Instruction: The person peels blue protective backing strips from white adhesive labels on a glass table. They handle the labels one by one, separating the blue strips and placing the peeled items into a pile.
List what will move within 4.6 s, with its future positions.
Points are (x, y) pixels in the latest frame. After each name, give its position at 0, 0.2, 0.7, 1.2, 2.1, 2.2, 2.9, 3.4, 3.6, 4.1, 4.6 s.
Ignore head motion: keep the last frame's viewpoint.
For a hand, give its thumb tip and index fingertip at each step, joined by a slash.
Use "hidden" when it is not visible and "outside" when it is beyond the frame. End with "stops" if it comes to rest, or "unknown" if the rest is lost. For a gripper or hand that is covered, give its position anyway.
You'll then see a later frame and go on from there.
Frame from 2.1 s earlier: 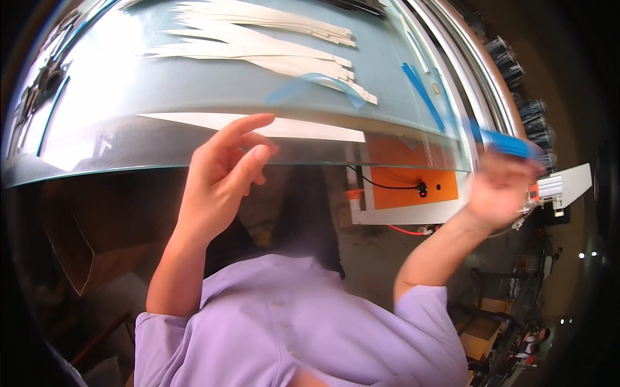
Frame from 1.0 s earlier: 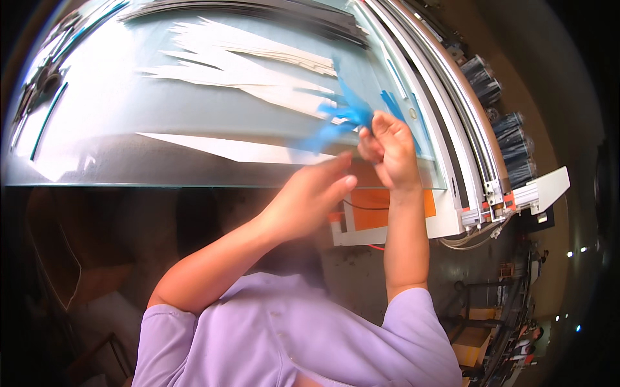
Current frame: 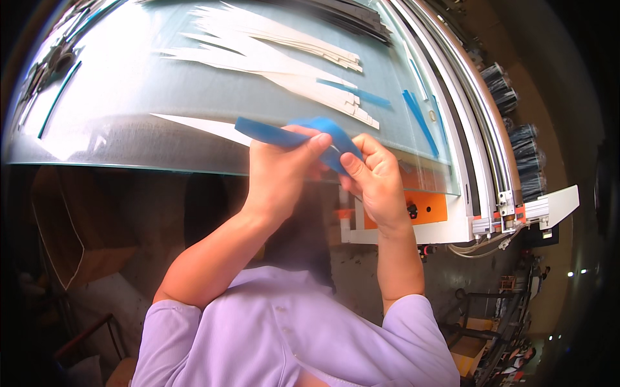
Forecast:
bunch of blue film strips: (305, 135) (302, 139) (539, 100) (406, 96) (336, 96) (332, 96) (286, 100) (294, 110) (295, 110) (297, 119) (284, 119)
tapered white strip: (223, 130) (223, 130) (240, 132) (240, 133) (291, 146) (291, 146) (291, 146) (291, 146) (291, 146) (291, 146) (309, 150)
left hand: (327, 136)/(324, 139) (329, 137)/(322, 143) (310, 131)/(307, 136) (298, 140)/(300, 139) (325, 115)/(339, 106) (319, 113)/(332, 105) (282, 82)/(293, 62) (280, 74)/(281, 79) (263, 91)/(254, 94) (256, 115)/(270, 106) (287, 177)/(299, 151)
right hand: (350, 142)/(336, 157) (341, 153)/(333, 163) (518, 113)/(513, 119) (429, 97)/(435, 104) (368, 92)/(366, 96) (367, 92)/(364, 96) (326, 93)/(330, 95) (341, 86)/(336, 84) (328, 117)/(331, 112) (347, 133)/(345, 125) (389, 106)/(388, 102)

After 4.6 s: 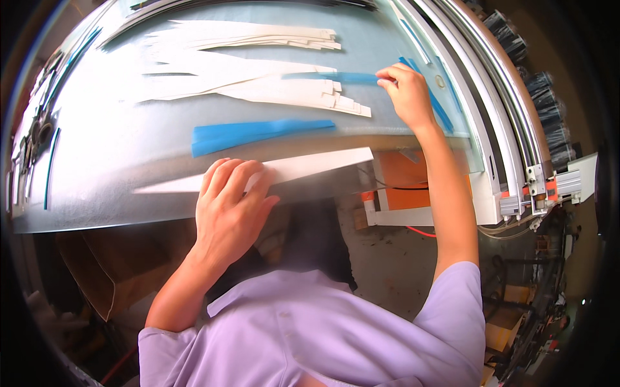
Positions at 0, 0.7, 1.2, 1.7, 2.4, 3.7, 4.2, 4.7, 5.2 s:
single blue film strip: (334, 77) (329, 143) (320, 199) (333, 214) (310, 172) (336, 165) (334, 165) (334, 165) (295, 173)
tapered white strip: (279, 170) (259, 172) (259, 172) (259, 172) (293, 173) (216, 184) (216, 184) (216, 184) (266, 181)
left hand: (266, 200)/(270, 172) (315, 202)/(329, 182) (314, 223)/(323, 251) (319, 224)/(320, 219) (284, 176)/(279, 184) (320, 169)/(308, 180) (319, 169)/(307, 180) (319, 170)/(306, 176) (244, 188)/(226, 194)
right hand: (381, 82)/(379, 77) (328, 187)/(328, 189) (322, 230)/(303, 213) (327, 208)/(324, 210) (344, 179)/(350, 169) (372, 168)/(369, 166) (372, 168)/(368, 165) (357, 170)/(355, 165) (366, 166)/(362, 164)

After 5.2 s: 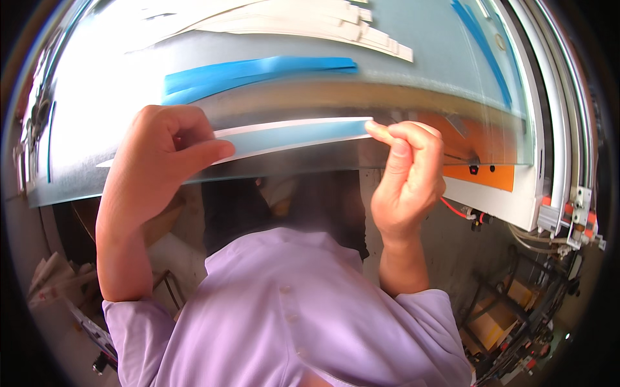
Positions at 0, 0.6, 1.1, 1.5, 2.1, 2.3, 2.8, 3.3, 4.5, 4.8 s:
single blue film strip: (286, 136) (278, 139) (279, 140) (279, 139) (241, 145) (248, 141) (288, 140) (332, 134) stops
tapered white strip: (252, 141) (226, 148) (224, 145) (224, 145) (224, 145) (224, 145) (245, 143) (236, 138) (305, 124) (305, 124)
tapered white strip: hidden hidden hidden hidden hidden hidden hidden hidden outside (218, 127)
left hand: (224, 149)/(202, 158) (204, 147)/(182, 169) (202, 149)/(182, 167) (203, 147)/(183, 169) (202, 149)/(171, 158) (162, 128)/(140, 137) (229, 195)/(215, 149) (219, 185)/(201, 144) (218, 173)/(204, 137) (157, 148)/(134, 123)
right hand: (398, 133)/(394, 128) (412, 136)/(403, 128) (409, 136)/(402, 129) (414, 136)/(405, 128) (246, 178)/(233, 139) (253, 172)/(238, 136) (364, 154)/(358, 129) outside outside (363, 98)/(340, 75)

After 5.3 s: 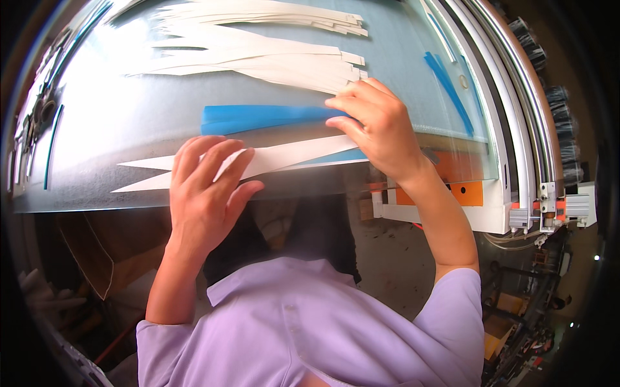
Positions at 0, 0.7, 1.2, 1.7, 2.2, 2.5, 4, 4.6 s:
tapered white strip: (260, 162) (323, 162) (323, 162) (323, 162) (323, 162) (332, 164) (218, 170) (218, 170)
single blue film strip: hidden hidden (341, 158) (336, 160) (351, 156) (346, 154) (364, 172) (359, 172)
left hand: (258, 183)/(247, 151) (310, 148)/(318, 128) (322, 158)/(310, 163) (317, 160)/(306, 170) (321, 155)/(312, 164) (327, 155)/(317, 165) (352, 170)/(339, 179) (347, 169)/(333, 179)
right hand: (336, 119)/(336, 108) (337, 155)/(334, 141) (389, 156)/(394, 153) (374, 157)/(380, 154) (375, 156)/(382, 154) (368, 165)/(377, 159) (396, 162)/(396, 163) (391, 162)/(391, 162)

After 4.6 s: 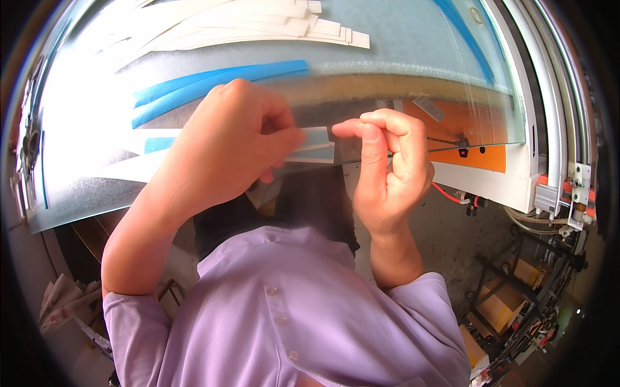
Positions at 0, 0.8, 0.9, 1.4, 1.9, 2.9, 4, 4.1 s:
tapered white strip: (140, 169) (140, 169) (140, 169) (160, 163) (204, 157) (193, 160) (237, 140) (241, 139)
single blue film strip: (315, 137) (317, 137) (317, 137) (317, 138) (250, 151) (265, 146) (284, 130) (279, 130)
left hand: (297, 136)/(278, 151) (300, 136)/(278, 151) (299, 137)/(277, 152) (297, 145)/(286, 130) (166, 162)/(146, 176) (170, 161)/(154, 178) (178, 194)/(176, 159) (192, 199)/(185, 158)
right hand: (360, 121)/(360, 121) (361, 123)/(360, 121) (361, 123)/(359, 121) (334, 134)/(333, 130) (355, 127)/(346, 126) (370, 128)/(367, 120) (298, 151)/(310, 112) (293, 167)/(305, 119)

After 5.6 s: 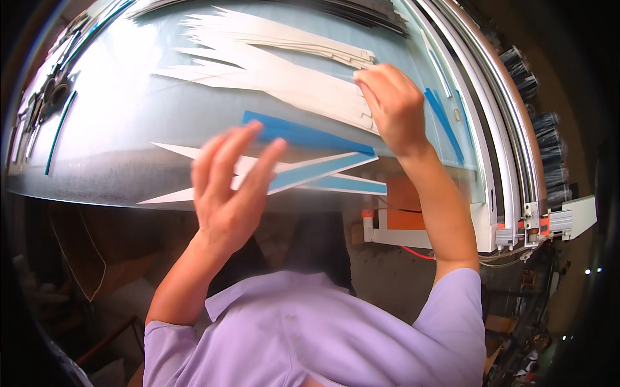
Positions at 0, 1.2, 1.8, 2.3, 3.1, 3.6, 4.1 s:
bunch of blue film strips: (308, 135) (308, 135) (311, 136) (280, 131) (265, 128) (263, 128) (273, 130)
left hand: (266, 172)/(275, 146) (304, 186)/(303, 145) (308, 174)/(309, 143) (331, 149)/(334, 135) (328, 139)/(327, 136) (327, 133)/(323, 134) (344, 134)/(343, 128)
right hand: (362, 89)/(362, 84) (375, 154)/(376, 151) (374, 143)/(378, 144) (373, 145)/(378, 145) (369, 146)/(366, 145) (367, 144)/(369, 143) (369, 118)/(375, 116)

